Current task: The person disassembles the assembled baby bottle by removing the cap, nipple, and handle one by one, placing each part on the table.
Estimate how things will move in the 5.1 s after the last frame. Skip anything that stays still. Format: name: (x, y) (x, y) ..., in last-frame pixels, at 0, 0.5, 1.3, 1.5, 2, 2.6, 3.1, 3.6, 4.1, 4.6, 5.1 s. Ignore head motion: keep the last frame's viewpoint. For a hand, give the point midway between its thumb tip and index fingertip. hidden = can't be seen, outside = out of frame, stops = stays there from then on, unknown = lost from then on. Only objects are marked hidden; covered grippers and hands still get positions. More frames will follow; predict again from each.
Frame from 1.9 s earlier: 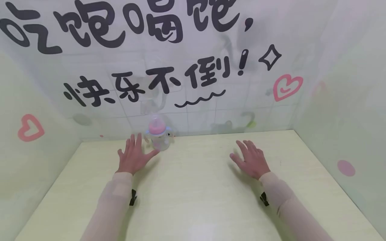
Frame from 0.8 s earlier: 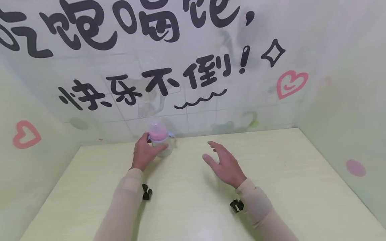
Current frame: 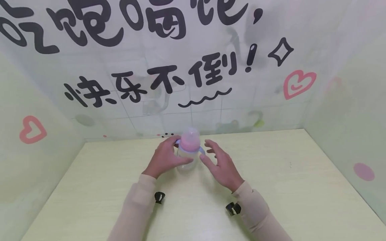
clear baby bottle body: (188, 159) (195, 165) (196, 166) (196, 166) (197, 165) (196, 164) (195, 164) (196, 163) (196, 163) (198, 164) (200, 165)
clear dome cap: (191, 137) (204, 144) (206, 146) (207, 146) (222, 139) (231, 146) (228, 159) (226, 166) (226, 166) (225, 166) hidden
pink nipple collar with straw: (190, 143) (201, 150) (203, 152) (204, 151) (205, 152) (202, 149) (202, 148) (202, 148) (202, 148) (205, 149) (208, 150)
blue handle ring: (189, 149) (198, 156) (200, 158) (200, 158) (202, 158) (200, 155) (200, 155) (200, 155) (200, 155) (202, 155) (204, 157)
left hand: (183, 150) (193, 158) (195, 160) (195, 160) (195, 160) (193, 158) (193, 157) (193, 157) (193, 157) (195, 158) (198, 159)
right hand: (197, 147) (199, 147) (200, 148) (200, 147) (217, 141) (225, 145) (222, 159) (220, 167) (221, 166) (219, 151) (202, 150)

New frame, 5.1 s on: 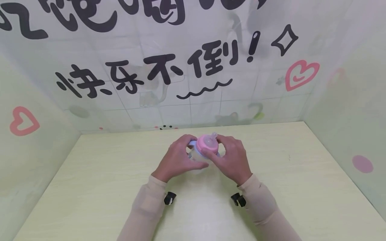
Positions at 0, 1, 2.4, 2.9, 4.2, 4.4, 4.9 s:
left hand: (198, 153) (199, 154) (199, 155) (200, 156) (204, 158) (203, 157) (201, 154)
right hand: (202, 144) (201, 146) (208, 143) (207, 149) (205, 147) (207, 144) (211, 137)

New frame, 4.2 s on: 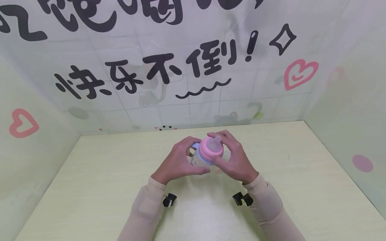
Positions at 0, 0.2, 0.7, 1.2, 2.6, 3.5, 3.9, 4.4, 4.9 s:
pink nipple collar with straw: (212, 148) (212, 146) (211, 144) (212, 143) (213, 145) (215, 140) (219, 137) (226, 133) (235, 132)
blue handle ring: (206, 155) (206, 154) (205, 151) (202, 148) (204, 151) (206, 153) stops
right hand: (203, 146) (205, 143) (209, 136) (203, 143) (203, 144) (206, 139) (209, 136) (216, 131) (226, 128)

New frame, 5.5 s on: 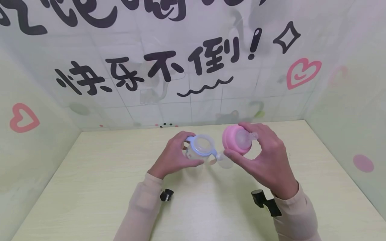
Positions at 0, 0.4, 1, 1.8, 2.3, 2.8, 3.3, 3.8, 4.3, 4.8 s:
pink nipple collar with straw: (238, 139) (233, 147) (233, 154) (243, 150) (250, 148) (249, 150) (249, 153) stops
right hand: (227, 140) (222, 148) (222, 155) (234, 150) (241, 149) (240, 152) (240, 152) (242, 154) (242, 155) (244, 147)

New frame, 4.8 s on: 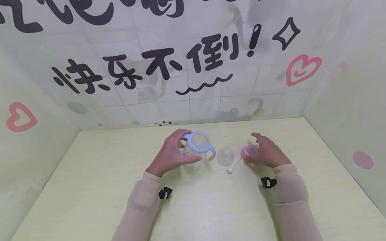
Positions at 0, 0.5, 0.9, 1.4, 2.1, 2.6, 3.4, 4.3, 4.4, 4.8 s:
blue handle ring: (200, 142) (200, 141) (200, 141) (201, 141) (202, 141) (204, 139) (214, 127) (212, 131) (211, 132) (208, 139)
right hand: (243, 145) (229, 139) (209, 147) (205, 151) (206, 150) (209, 148) (219, 137) (213, 142) (212, 143) (208, 149)

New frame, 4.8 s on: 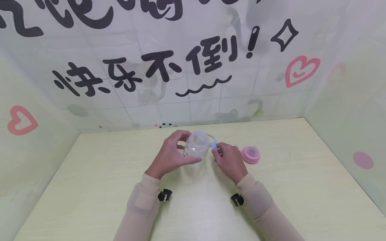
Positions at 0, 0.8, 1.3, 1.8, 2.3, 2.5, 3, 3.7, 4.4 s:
clear baby bottle body: (197, 147) (196, 147) (196, 146) (196, 147) (198, 149) (203, 153) (205, 163) (201, 177) (199, 177)
blue handle ring: (207, 141) (207, 146) stops
left hand: (191, 148) (191, 147) (191, 147) (191, 147) (193, 149) (197, 152) (201, 162) (196, 175) (193, 177)
right hand: (208, 150) (207, 152) (206, 153) (206, 154) (208, 147) (208, 151) (205, 161) (200, 175) (198, 176)

